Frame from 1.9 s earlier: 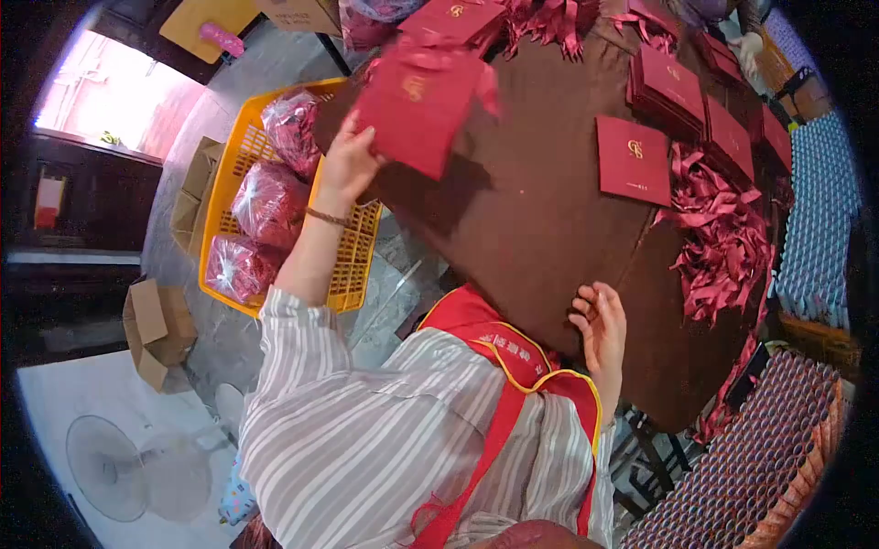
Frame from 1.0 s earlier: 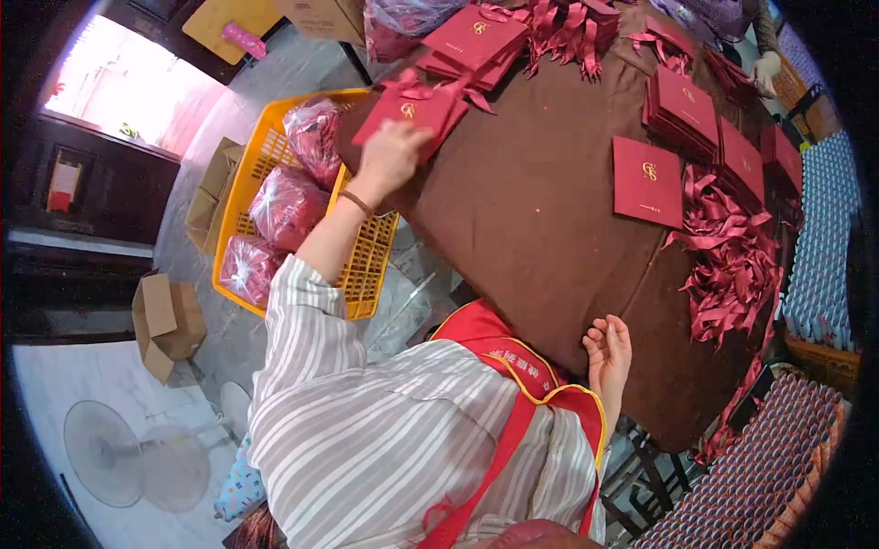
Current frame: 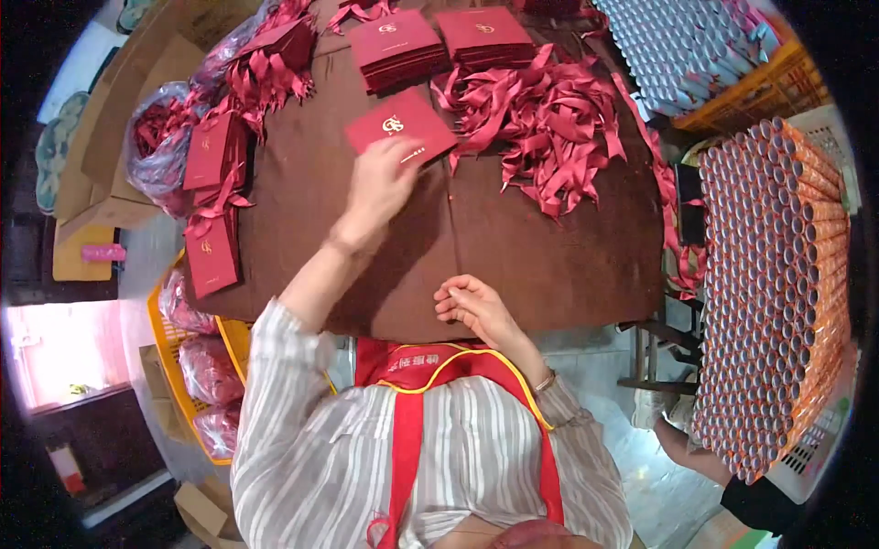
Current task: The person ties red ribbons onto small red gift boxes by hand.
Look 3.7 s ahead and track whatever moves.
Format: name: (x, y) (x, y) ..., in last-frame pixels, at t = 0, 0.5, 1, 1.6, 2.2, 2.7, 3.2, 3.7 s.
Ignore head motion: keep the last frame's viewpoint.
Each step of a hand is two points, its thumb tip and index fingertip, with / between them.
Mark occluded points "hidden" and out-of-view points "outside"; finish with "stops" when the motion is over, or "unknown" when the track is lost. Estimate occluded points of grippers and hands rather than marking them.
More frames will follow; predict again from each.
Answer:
red gift bag with gold logo: (400, 130) (400, 130) (400, 130) (377, 107) (507, 256) (499, 252) (492, 248) (492, 248)
red satin ribbon: hidden (484, 135) (418, 243) (418, 243) (426, 222) (384, 249) (363, 265) (385, 281)
left hand: (418, 162)/(421, 142) (442, 170)/(447, 158) (364, 164)/(346, 150) (332, 118)/(331, 112) (422, 229)/(421, 208) (345, 279)/(338, 245) (317, 275)/(322, 261) (347, 273)/(353, 249)
right hand: (456, 288)/(445, 285) (467, 293)/(453, 289) (483, 256)/(472, 244) (425, 270)/(414, 258) (543, 248)/(540, 230) (453, 268)/(451, 243) (440, 265)/(426, 255) (514, 271)/(511, 256)

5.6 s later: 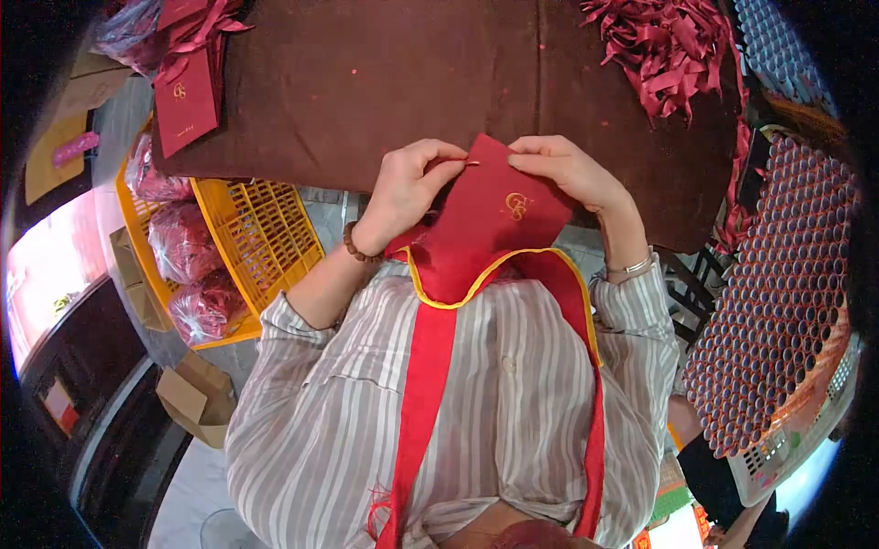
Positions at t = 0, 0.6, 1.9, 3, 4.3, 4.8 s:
red gift bag with gold logo: (504, 214) (504, 215) (497, 214) (496, 215) (480, 224) (477, 209)
red satin ribbon: (412, 231) (378, 209) (381, 207) (462, 189) (477, 199) (481, 132)
left hand: (458, 167)/(458, 158) (481, 162)/(474, 158) (482, 161)/(475, 159) (477, 137)/(476, 136) (485, 171)/(486, 172) (481, 61)/(482, 59)
right hand: (512, 161)/(502, 166) (518, 145)/(501, 158) (511, 130)/(488, 154) (506, 147)/(488, 156) (498, 193)/(492, 178) (494, 171)/(488, 155)

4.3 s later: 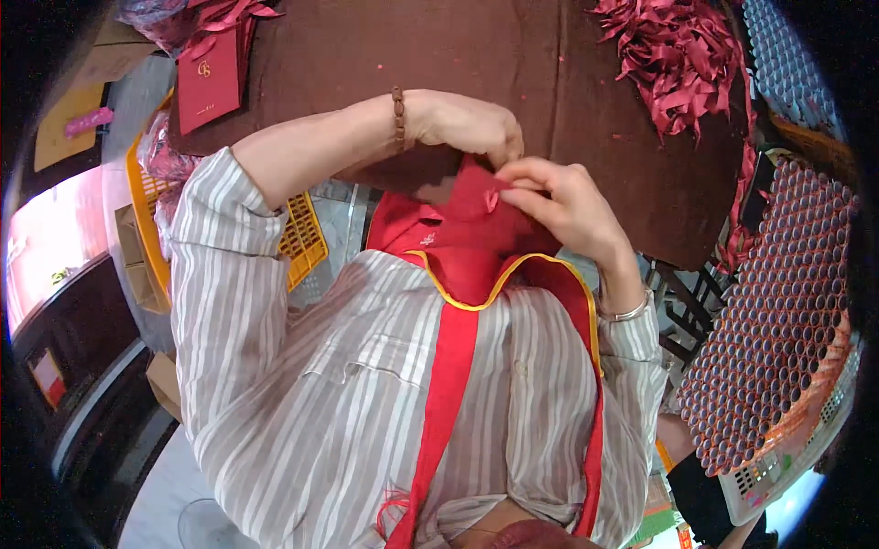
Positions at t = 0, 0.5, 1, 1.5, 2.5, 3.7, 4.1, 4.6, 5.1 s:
red gift bag with gold logo: (492, 222) (489, 208) (493, 208) (486, 194) (491, 195) (499, 201) (510, 199) stops
red satin ribbon: (489, 200) (497, 136) (458, 176) (468, 145) (445, 161) (438, 155) (435, 150) (440, 153) (445, 155)
left hand: (499, 174)/(499, 175) (503, 68)/(503, 66) (474, 156)/(468, 147) (455, 157)/(451, 103) (376, 201)/(393, 165) (521, 177)/(507, 172) (523, 180)/(511, 177) (533, 187)/(515, 186) (530, 190)/(524, 187)
right hand: (511, 194)/(506, 180) (508, 173)/(503, 158) (539, 192)/(541, 165) (540, 192)/(536, 164) (548, 170)/(536, 162) (543, 178)/(536, 161) (552, 184)/(546, 167) (552, 189)/(555, 179) (554, 193)/(563, 177)

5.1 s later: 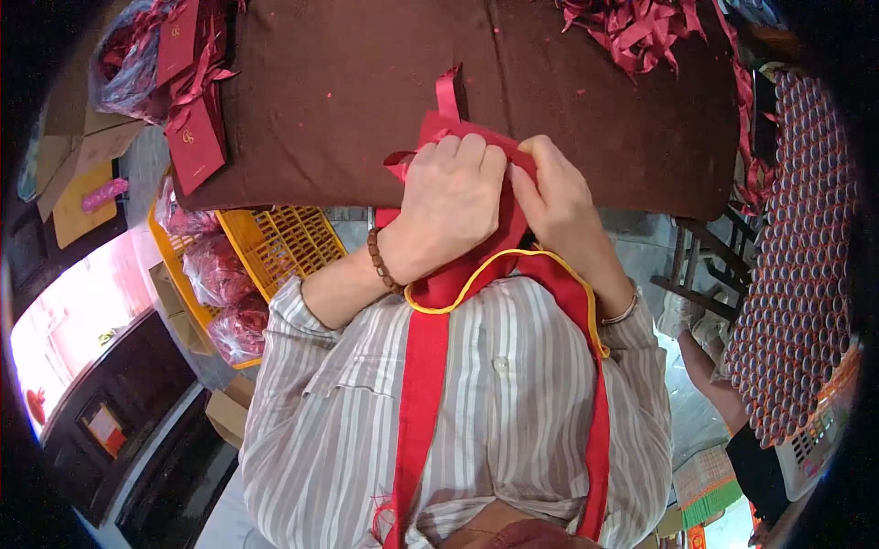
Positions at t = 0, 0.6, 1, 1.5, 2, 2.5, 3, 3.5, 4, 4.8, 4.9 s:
red gift bag with gold logo: (475, 189) (469, 189) (474, 188) (456, 217) (448, 220) (446, 214) (452, 214) (481, 165) (490, 150) (481, 151) (483, 151)
red satin ribbon: (397, 162) (392, 168) (383, 166) (428, 225) (422, 212) (471, 190) (484, 168) (513, 118) (511, 102) (489, 96) (490, 95)
left hand: (493, 173)/(485, 172) (495, 181)/(489, 177) (491, 174)/(487, 168) (471, 150)/(466, 142) (482, 154)/(472, 161) (526, 46)/(529, 60) (588, 14)/(592, 29) (444, 6)/outside (456, 148)/(463, 116) (442, 148)/(449, 122) (445, 147)/(454, 122)
right hand: (518, 169)/(525, 150) (524, 170)/(523, 161) (519, 177)/(522, 156) (504, 184)/(506, 166) (502, 180)/(499, 164) (503, 191)/(493, 182) (510, 185)/(505, 177) (548, 151)/(540, 140) (560, 116)/(559, 85) (567, 127)/(562, 114) (569, 128)/(567, 116)

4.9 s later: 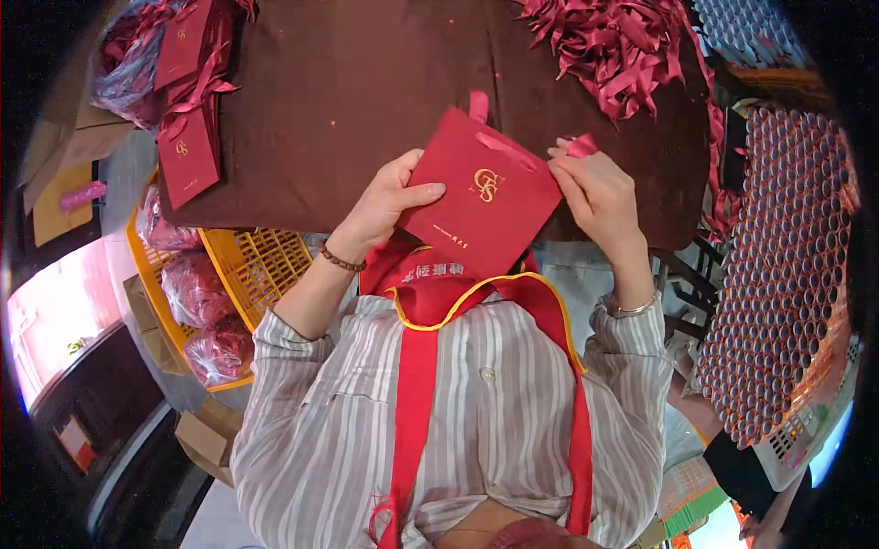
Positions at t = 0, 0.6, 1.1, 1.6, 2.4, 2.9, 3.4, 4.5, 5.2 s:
red gift bag with gold logo: (478, 191) (470, 109) (509, 193) (488, 189) (479, 184) (492, 183) (486, 186) (476, 215) (470, 221)
red satin ribbon: (507, 150) (506, 65) (489, 102) (477, 91) (454, 78) (454, 78) (454, 78) (436, 101) (432, 108)
red satin ribbon: hidden hidden hidden hidden (580, 30) (355, 65) (347, 117) (364, 135) (360, 161)
left hand: (443, 185)/(451, 160) (431, 154)/(437, 100) (469, 167)/(468, 133) (454, 163)/(453, 131) (559, 18)/(559, 11) (334, 79)/(350, 65) (356, 72)/(349, 61) (446, 169)/(444, 163) (450, 175)/(442, 173)
right hand: (558, 172)/(557, 161) (543, 178)/(582, 113) (576, 170)/(545, 143) (522, 163)/(530, 144) (520, 146)/(523, 141) (545, 144)/(543, 139) (529, 154)/(528, 148) (491, 165)/(492, 162) (484, 166)/(483, 168)

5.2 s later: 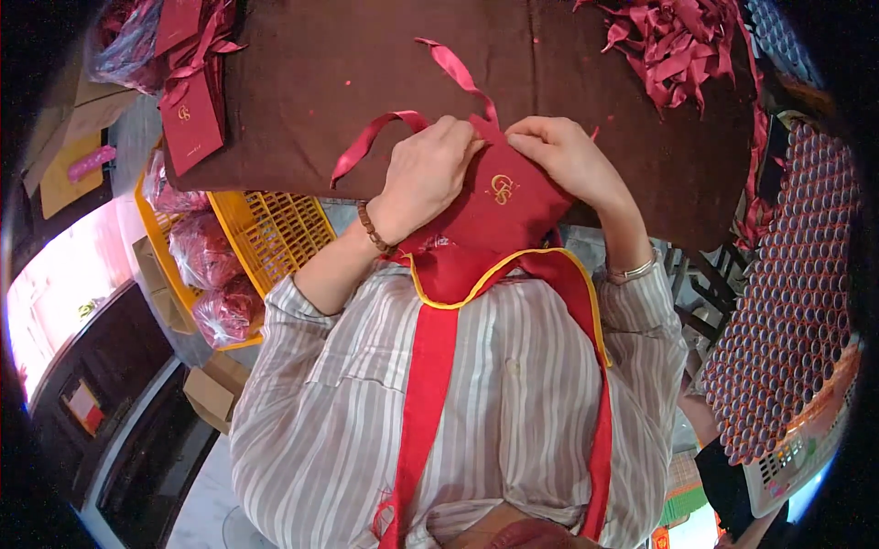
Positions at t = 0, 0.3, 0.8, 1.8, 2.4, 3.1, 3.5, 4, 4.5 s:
red satin ribbon: (460, 73) (462, 75) (462, 80) (461, 82) (461, 82) (462, 84) (468, 79) (474, 82) (477, 67)
left hand: (476, 145)/(467, 142) (480, 150)/(467, 149) (466, 152)/(470, 143) (476, 148)/(473, 138) (470, 150)/(469, 141) (481, 149)/(476, 144) (488, 149)/(480, 147) (491, 160)/(487, 158) (470, 164)/(479, 155)
right hand: (514, 138)/(512, 139) (507, 148)/(496, 144) (507, 154)/(491, 150) (508, 158)/(486, 153) (507, 153)/(490, 141) (507, 158)/(490, 151) (511, 155)/(496, 149) (512, 156)/(499, 150) (492, 161)/(487, 152)

